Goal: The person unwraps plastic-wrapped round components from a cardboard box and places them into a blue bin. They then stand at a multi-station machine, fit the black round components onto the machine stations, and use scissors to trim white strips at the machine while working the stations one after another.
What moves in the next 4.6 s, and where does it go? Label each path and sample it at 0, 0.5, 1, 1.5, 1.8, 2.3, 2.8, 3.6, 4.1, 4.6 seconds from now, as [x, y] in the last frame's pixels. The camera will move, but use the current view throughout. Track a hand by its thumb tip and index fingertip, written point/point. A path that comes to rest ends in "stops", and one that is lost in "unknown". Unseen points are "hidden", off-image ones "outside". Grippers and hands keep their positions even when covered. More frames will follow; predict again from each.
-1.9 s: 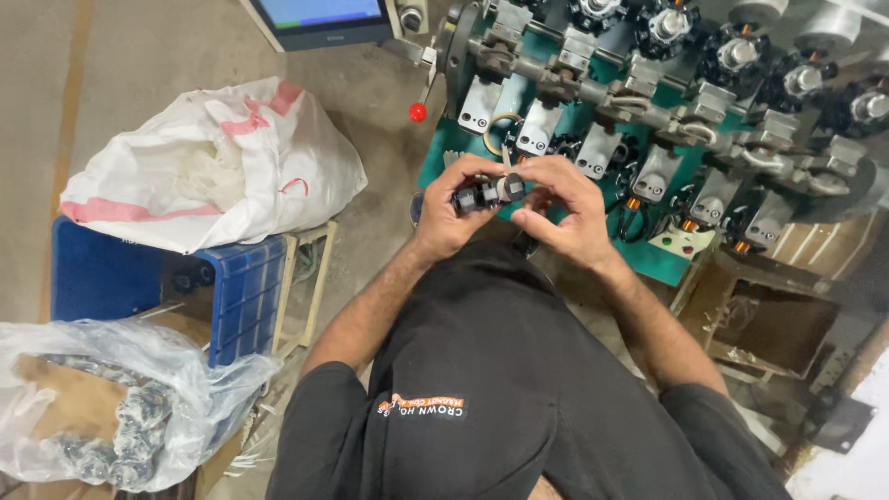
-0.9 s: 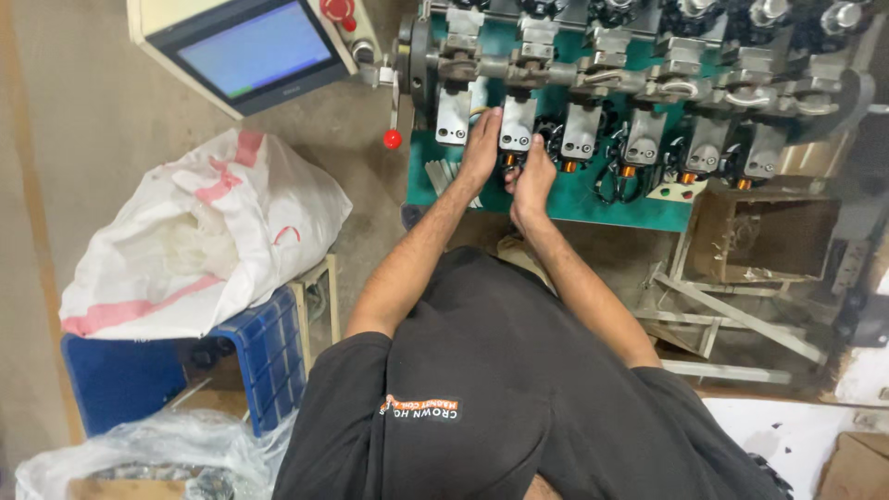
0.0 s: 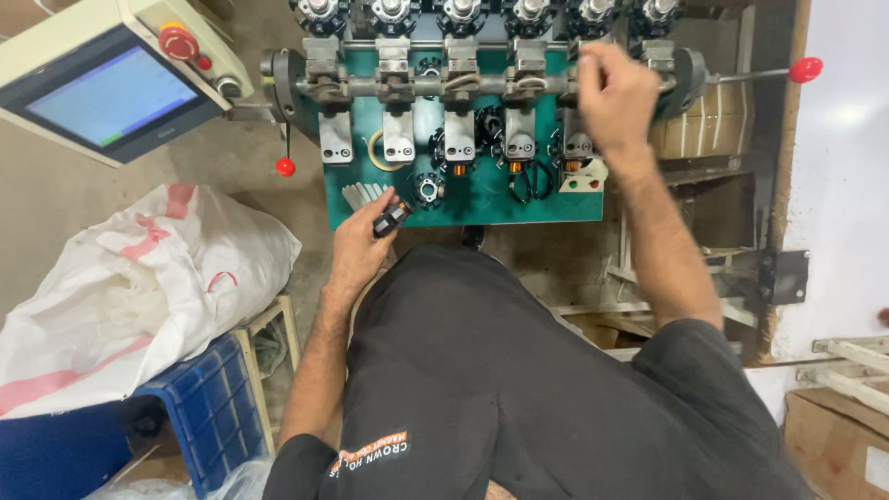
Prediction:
black round stator with copper coil: [390, 219] [427, 217] [427, 205] [401, 210] [398, 207] [379, 185] [332, 199] [342, 209] [350, 209] [308, 227]
left hand: [397, 226]/[391, 189] [425, 226]/[425, 188] [404, 215]/[420, 182] [407, 196]/[407, 190] [396, 190]/[400, 182] [362, 163]/[390, 159] [346, 187]/[341, 171] [356, 197]/[354, 186] [360, 201]/[355, 188] [321, 221]/[321, 218]
right hand: [583, 65]/[581, 53] [630, 38]/[650, 11] [442, 171]/[423, 170] [416, 183]/[413, 176] [413, 186]/[401, 179] [393, 168]/[392, 164] [388, 9]/[365, 3] [385, 45]/outside [366, 95]/[362, 60] [394, 228]/[396, 238]

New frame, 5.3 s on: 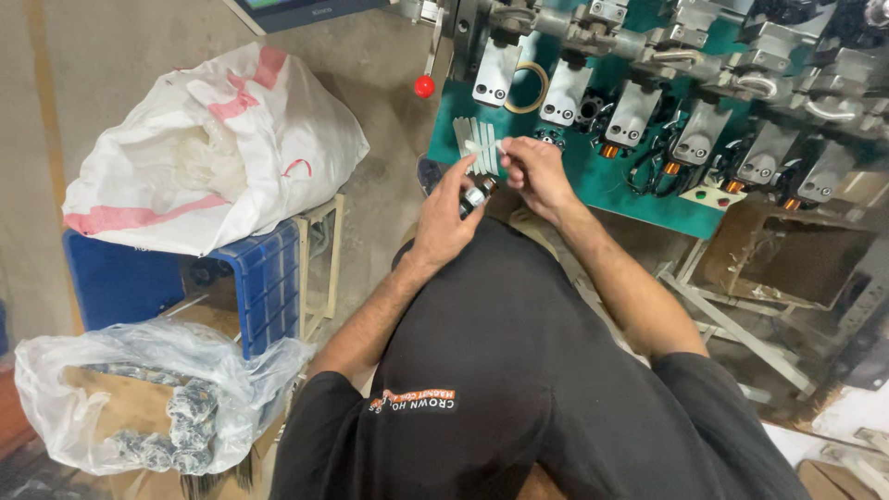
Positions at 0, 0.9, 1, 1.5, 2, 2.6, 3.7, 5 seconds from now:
black round stator with copper coil: [474, 194] [534, 191] [513, 212] [550, 152] hidden hidden hidden hidden
black round stator with copper coil: [611, 133] [611, 133] [611, 133] [611, 133] [632, 149] [592, 179] [588, 198] [574, 182]
white tape strip: [486, 146] [552, 193] [527, 206] hidden hidden hidden hidden hidden
left hand: [480, 204]/[474, 168] [533, 205]/[547, 150] [522, 209]/[540, 172] [574, 138]/[559, 107] [609, 85]/[618, 103] [580, 177]/[585, 149] [544, 196]/[575, 169] [526, 120]/[557, 125]
right hand: [504, 150]/[507, 160] [555, 211]/[562, 188] [534, 214]/[542, 201] [567, 158]/[563, 156] [652, 122]/[602, 128] [586, 148]/[581, 152] [716, 104]/[712, 89] [582, 146]/[579, 132]

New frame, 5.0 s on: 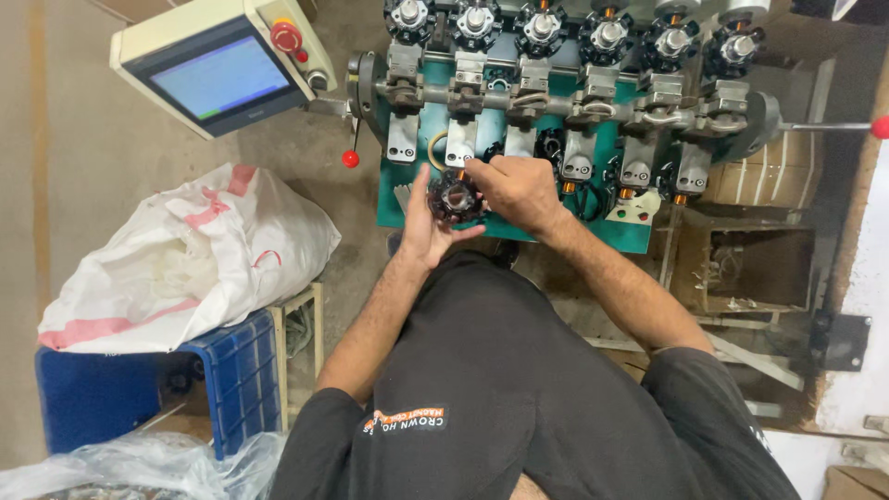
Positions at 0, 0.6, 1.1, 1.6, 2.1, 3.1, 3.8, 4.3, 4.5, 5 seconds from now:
black round stator with copper coil: hidden hidden hidden hidden hidden hidden [715, 406] outside outside hidden
black round stator with copper coil: hidden [472, 197] [472, 197] [472, 197] hidden hidden [719, 408] outside outside hidden
black round stator with copper coil: [456, 197] [417, 190] [344, 231] [374, 225] [410, 211] [476, 180] [739, 413] outside outside hidden
black round stator with copper coil: [569, 175] [569, 175] [569, 175] [569, 175] [569, 175] [569, 175] [569, 175] [570, 188] [580, 190] [582, 188]
left hand: [433, 170]/[462, 171] [439, 196]/[434, 182] [378, 240]/[378, 238] [424, 241]/[410, 214] [443, 225]/[441, 196] [498, 184]/[492, 156] [514, 173]/[513, 164] [528, 148]/[540, 142] [540, 142]/[556, 140] [562, 132]/[572, 139]
right hand: [478, 179]/[469, 168] [458, 229]/[460, 226] [433, 218]/[435, 226] [448, 224]/[457, 230] [473, 200]/[474, 195] [480, 196]/[486, 204] [691, 401]/[681, 387] outside [724, 381]/[726, 375] [597, 170]/[567, 171]

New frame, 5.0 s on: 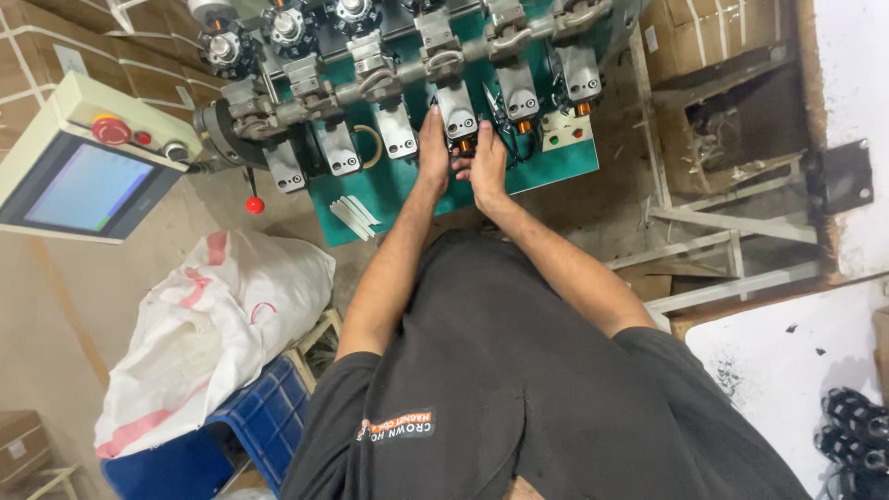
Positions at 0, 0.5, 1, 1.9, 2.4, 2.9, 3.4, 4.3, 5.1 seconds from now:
black round stator with copper coil: [464, 142] [448, 201] [401, 199] [405, 161] [398, 179] [332, 232] [333, 273] [348, 227] [392, 204]
left hand: [435, 89]/[456, 88] [454, 201]/[453, 171] [386, 176]/[411, 178] [413, 154]/[412, 142] [404, 171]/[404, 162] [338, 221]/[339, 221] [337, 263]/[336, 263] [337, 229]/[350, 207] [381, 192]/[378, 188]
right hand: [487, 111]/[464, 123] [446, 164]/[456, 186] [419, 170]/[413, 165] outside outside [397, 231]/[405, 237] [374, 209]/[374, 231] [362, 200]/[372, 199] [391, 194]/[393, 187]

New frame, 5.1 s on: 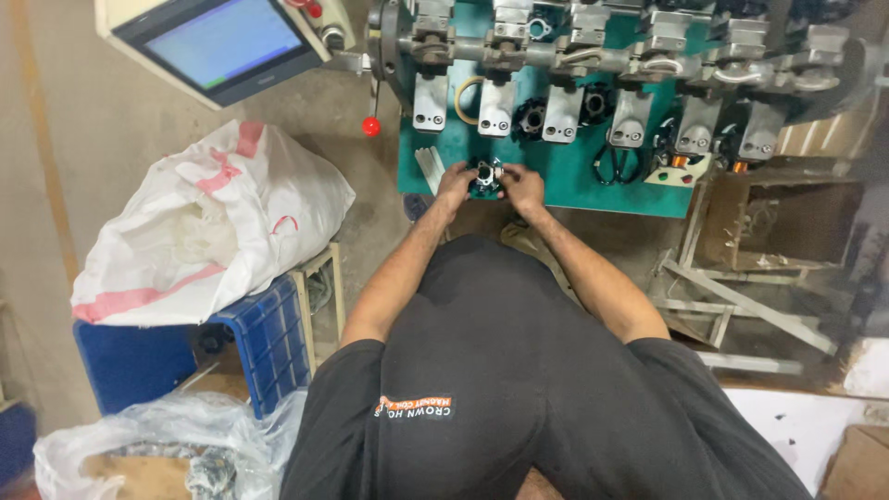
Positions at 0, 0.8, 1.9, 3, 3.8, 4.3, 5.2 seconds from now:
black round stator with copper coil: [682, 147] [674, 158] [485, 172] [405, 211] [480, 198] [490, 184] [499, 160]
white tape strip: hidden hidden hidden [443, 176] [487, 188] [512, 173] hidden
left hand: [483, 161]/[475, 154] [680, 93]/[675, 88] [484, 161]/[475, 155] [405, 200]/[406, 198] [471, 189]/[489, 177] [487, 201]/[500, 151] [508, 144]/[499, 129]
right hand: [492, 167]/[493, 160] [706, 121]/[661, 142] [524, 172]/[520, 165] [451, 184]/[445, 197] [504, 183]/[510, 186] [526, 199]/[522, 166] [575, 175]/[567, 171]

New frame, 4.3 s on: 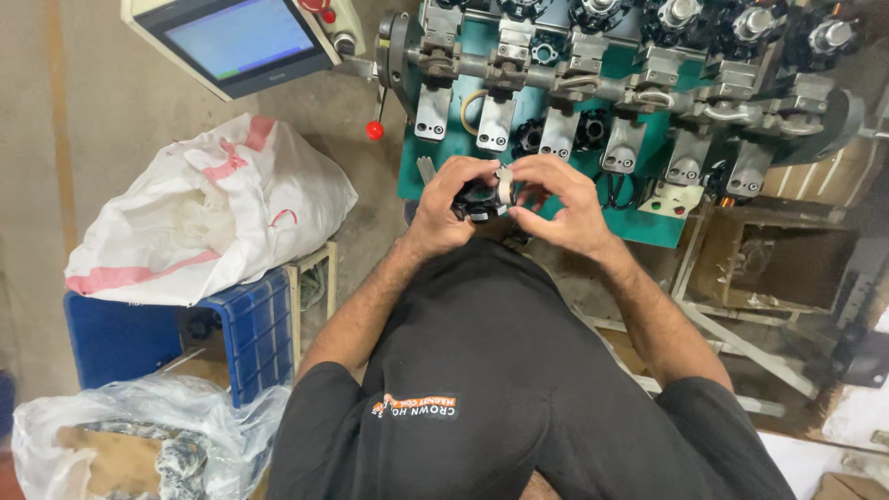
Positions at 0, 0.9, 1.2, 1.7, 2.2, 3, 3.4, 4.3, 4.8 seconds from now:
black round stator with copper coil: [483, 196] [498, 175] [499, 167] stops
black round stator with copper coil: [728, 189] [728, 189] [728, 189] [727, 198] [596, 226] [498, 180] [502, 194] [398, 210] [410, 202]
left hand: [479, 212]/[493, 164] [507, 160]/[500, 145] [646, 213]/[645, 197] [740, 141]/[729, 134] [600, 235]/[612, 207] [489, 152]/[509, 162] [483, 157]/[505, 168] [404, 203]/[404, 201] [424, 209]/[413, 182]
right hand: [515, 213]/[514, 180] [570, 197]/[563, 192] [751, 216]/[741, 210] [798, 186]/[753, 171] [598, 195]/[591, 210] [528, 184]/[522, 175] [519, 177]/[510, 164] [438, 194]/[437, 199] [455, 202]/[466, 209]

